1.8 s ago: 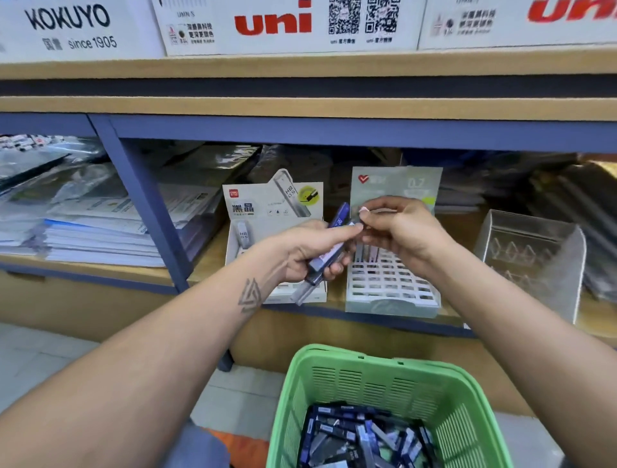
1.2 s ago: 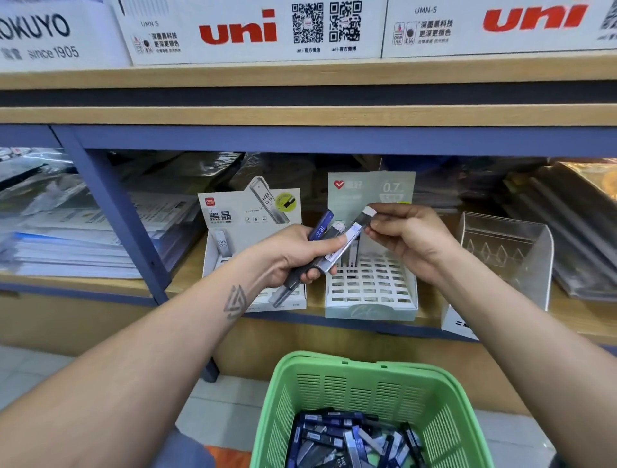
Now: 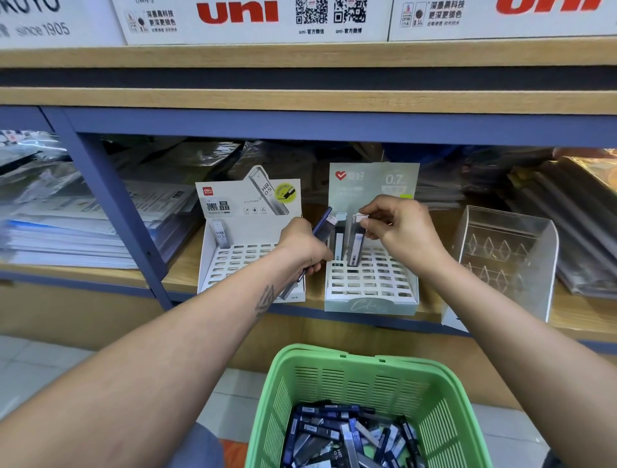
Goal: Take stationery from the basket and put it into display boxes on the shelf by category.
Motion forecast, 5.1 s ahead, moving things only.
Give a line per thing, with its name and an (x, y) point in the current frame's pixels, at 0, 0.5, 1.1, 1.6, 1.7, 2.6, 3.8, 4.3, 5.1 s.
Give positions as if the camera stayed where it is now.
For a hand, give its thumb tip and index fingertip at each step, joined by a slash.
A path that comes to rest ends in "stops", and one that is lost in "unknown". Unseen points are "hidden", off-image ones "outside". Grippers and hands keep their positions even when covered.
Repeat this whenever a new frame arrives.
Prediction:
black lead case with pink cap: (322, 236) (322, 236) (322, 237) (322, 236) (321, 235) (328, 238) (358, 242) (357, 244) (355, 249)
left hand: (329, 256)/(319, 244) (328, 256)/(315, 239) (328, 257)/(317, 243) (329, 258)/(318, 244) (329, 258)/(318, 246) (353, 265)/(342, 259) (333, 253)/(319, 248) (331, 254)/(320, 248) (323, 252)/(317, 248)
right hand: (363, 219)/(360, 216) (359, 220)/(356, 218) (362, 216)/(358, 214) (365, 220)/(356, 213) (370, 218)/(360, 205) (350, 210)/(348, 203) (368, 216)/(367, 210) (365, 218)/(365, 216) (364, 219)/(354, 203)

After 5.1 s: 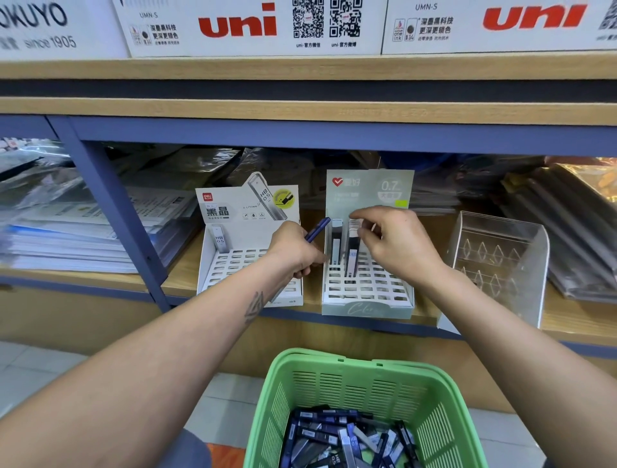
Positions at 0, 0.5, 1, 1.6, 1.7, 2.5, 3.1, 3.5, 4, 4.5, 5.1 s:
blue HB lead case: (316, 231) (319, 235) (331, 227) (328, 231) (310, 234) (228, 235) (232, 237) stops
silver HB lead case: hidden (264, 292) (254, 277) (275, 265) (260, 265) (199, 249) (204, 248) (209, 244) (226, 235) (218, 241) (219, 242)
left hand: (320, 257)/(315, 252) (310, 284)/(311, 268) (314, 254)/(314, 257) (277, 255)/(293, 239) (261, 253)/(275, 240) (204, 267)/(190, 257) (207, 269)/(199, 254) (212, 264)/(206, 238) (207, 259)/(206, 241) (208, 264)/(209, 253) (204, 262)/(205, 251)
right hand: (360, 224)/(350, 209) (334, 221)/(332, 214) (348, 217)/(344, 202) (335, 214)/(333, 205) (318, 216)/(316, 207) (231, 221)/(227, 216) (243, 230)/(232, 219) (205, 233)/(205, 228) (228, 217)/(224, 209) (220, 226)/(213, 221) (223, 228)/(211, 220)

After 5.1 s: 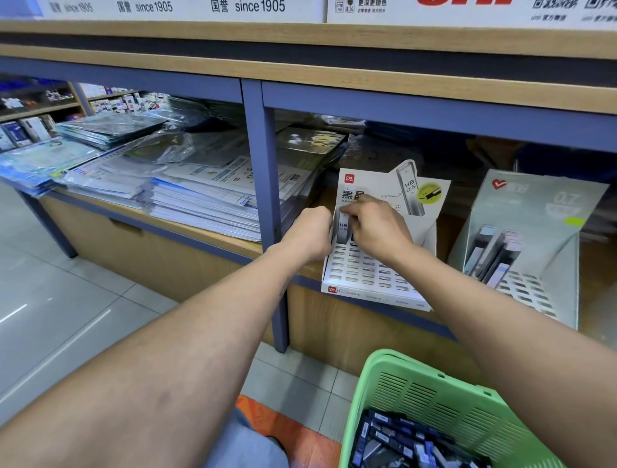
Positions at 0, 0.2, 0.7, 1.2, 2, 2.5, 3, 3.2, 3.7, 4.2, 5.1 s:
bunch of pencil lead cases: hidden hidden hidden hidden hidden hidden outside (430, 460) (435, 459) (435, 449) outside
left hand: (331, 245)/(335, 235) (331, 243)/(330, 237) (441, 338)/(438, 328) (410, 454)/(414, 445) outside/(383, 437) outside outside outside outside/(415, 447) outside/(435, 458) outside
right hand: (354, 215)/(340, 204) (368, 215)/(355, 198) (463, 358)/(446, 349) outside outside outside outside outside/(434, 466) outside (458, 459)/(452, 415) outside/(407, 453)

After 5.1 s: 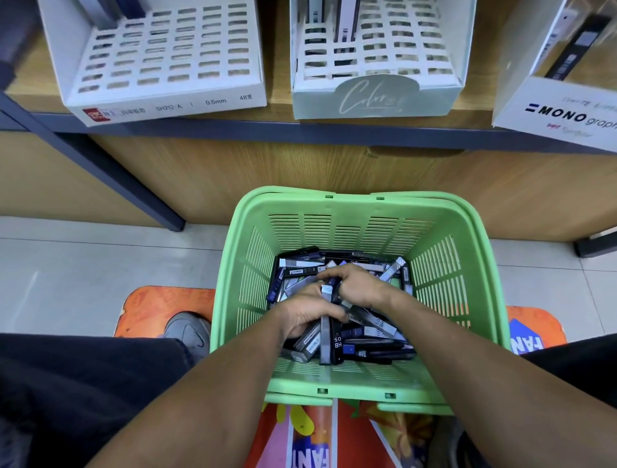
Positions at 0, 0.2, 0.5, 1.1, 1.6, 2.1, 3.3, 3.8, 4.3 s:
black HB lead case: (336, 340) (337, 341) (338, 315) (338, 252) (330, 165) outside outside outside outside
bunch of pencil lead cases: (320, 326) (320, 329) (320, 316) (306, 255) (244, 191) outside (23, 26) (26, 27) outside
left hand: (346, 328)/(344, 308) (351, 334)/(334, 311) (349, 307)/(331, 289) (362, 242)/(345, 248) (298, 189)/(285, 182) outside (55, 24)/outside (52, 21)/outside outside
right hand: (349, 292)/(316, 278) (349, 300)/(314, 278) (342, 281)/(326, 258) (355, 274)/(339, 262) (357, 196)/(337, 183) outside outside outside outside

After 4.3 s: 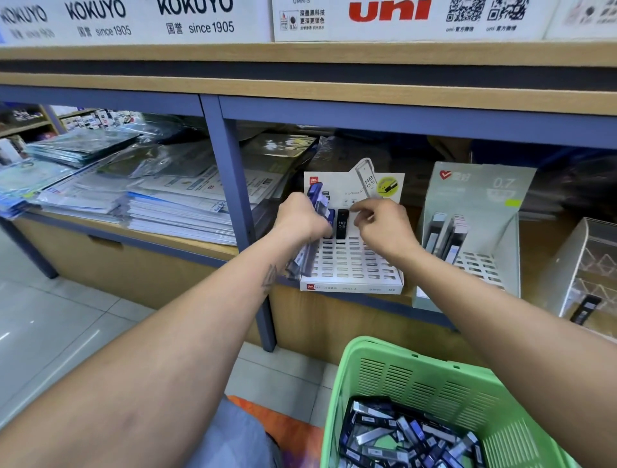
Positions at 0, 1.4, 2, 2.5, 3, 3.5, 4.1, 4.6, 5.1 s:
dark lead case with lavender cap: hidden (515, 240) (563, 247) (541, 231) (518, 238) (520, 240) (524, 250) stops
dark lead case with pale blue label: hidden (405, 241) (424, 248) (416, 244) (419, 248) (414, 252) (422, 256) (432, 263) (463, 217)
bunch of pencil lead cases: (309, 232) (405, 237) (432, 239) (420, 237) (423, 239) (420, 243) (425, 245) (436, 251) (384, 234)
left hand: (333, 235)/(323, 221) (454, 234)/(439, 223) (484, 230)/(467, 225) (462, 229)/(449, 225) (459, 232)/(448, 226) (461, 234)/(443, 226) (482, 228)/(455, 232) (481, 252)/(469, 245) (422, 219)/(406, 221)
right hand: (364, 215)/(352, 207) (461, 251)/(445, 242) (501, 215)/(503, 206) (489, 210)/(489, 207) (479, 219)/(473, 214) (480, 222)/(480, 224) (492, 218)/(479, 210) (456, 224)/(464, 228) (493, 195)/(499, 189)

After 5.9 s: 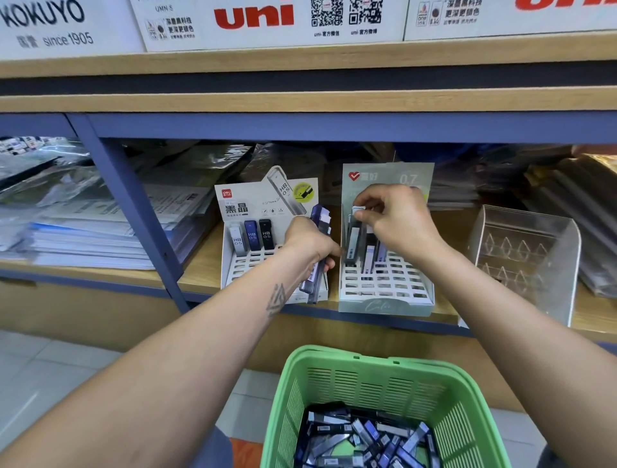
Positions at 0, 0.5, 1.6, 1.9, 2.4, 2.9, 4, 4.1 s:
dark lead case with pale blue label: (354, 235) (353, 242) (353, 250) hidden hidden hidden hidden hidden
gray lead case with pale blue cap: (317, 280) (320, 280) (339, 267) (339, 256) (347, 237) (358, 225) (356, 240) (355, 241)
bunch of pencil lead cases: (315, 252) (318, 254) (327, 248) (321, 243) (308, 238) (325, 232) (312, 252) (315, 255)
left hand: (339, 257)/(327, 245) (340, 258)/(330, 246) (354, 228)/(351, 234) (350, 220)/(350, 230) (334, 215)/(334, 219) (362, 216)/(362, 212) (336, 256)/(327, 249) (337, 261)/(329, 252)
right hand: (355, 210)/(353, 204) (358, 216)/(353, 211) (352, 221)/(360, 210) (336, 262)/(352, 233) (352, 246)/(351, 219) (364, 238)/(360, 225) (358, 219)/(356, 211) (356, 220)/(356, 213)

